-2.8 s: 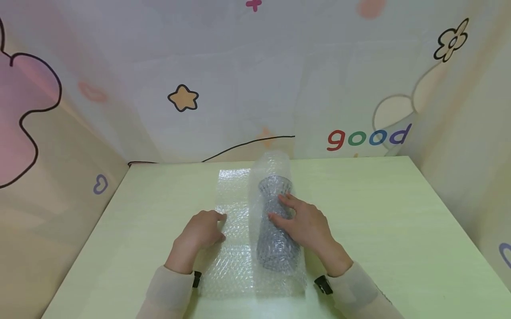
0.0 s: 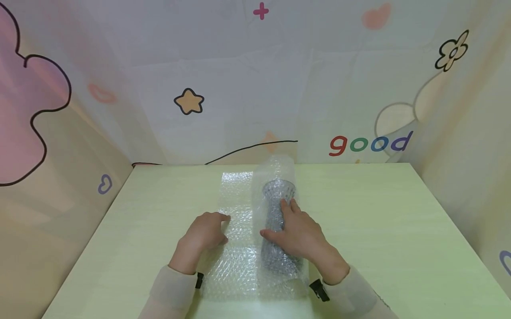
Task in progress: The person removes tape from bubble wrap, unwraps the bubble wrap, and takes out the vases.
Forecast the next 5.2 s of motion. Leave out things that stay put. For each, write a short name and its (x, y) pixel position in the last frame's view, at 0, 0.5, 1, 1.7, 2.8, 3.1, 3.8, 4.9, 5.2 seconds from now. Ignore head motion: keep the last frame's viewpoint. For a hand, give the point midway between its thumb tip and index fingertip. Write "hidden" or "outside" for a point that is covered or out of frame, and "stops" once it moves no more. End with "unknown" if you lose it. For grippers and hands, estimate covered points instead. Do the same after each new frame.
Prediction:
right hand: (275, 211) (276, 211) (276, 210) (278, 207) (282, 204) (283, 203) (287, 202) (294, 202) (296, 202)

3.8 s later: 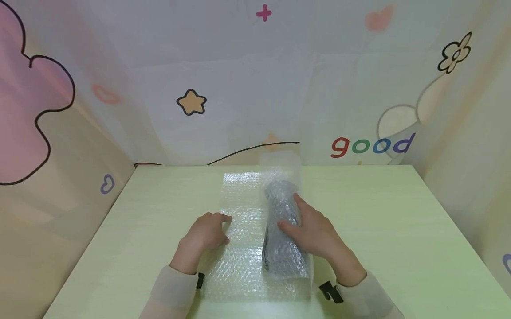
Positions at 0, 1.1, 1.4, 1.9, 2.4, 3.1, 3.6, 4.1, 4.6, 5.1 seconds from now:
right hand: (289, 203) (296, 203) (298, 203) (301, 202) (306, 199) (305, 199) (308, 201) (311, 201) (317, 201) (321, 197)

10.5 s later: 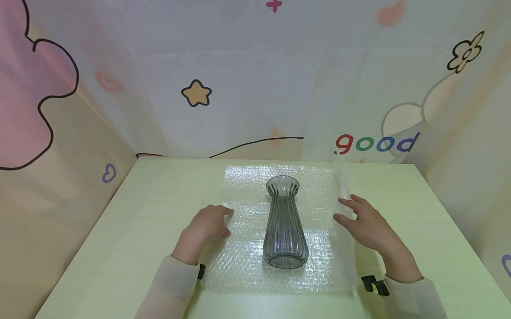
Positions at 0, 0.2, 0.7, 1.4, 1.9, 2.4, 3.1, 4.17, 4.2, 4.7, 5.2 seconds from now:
right hand: (333, 204) (333, 205) (332, 208) (331, 210) (334, 211) (338, 213) (344, 214) (348, 213) (348, 213) (351, 214) (353, 216)

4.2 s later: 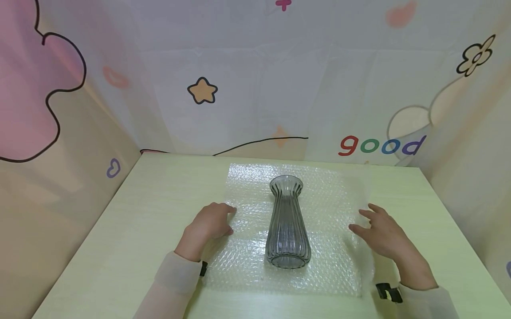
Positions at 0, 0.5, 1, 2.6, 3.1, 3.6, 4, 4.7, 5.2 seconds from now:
right hand: (351, 215) (354, 215) (356, 218) (362, 219) (361, 220) (362, 221) (362, 220) (360, 222) (358, 225)

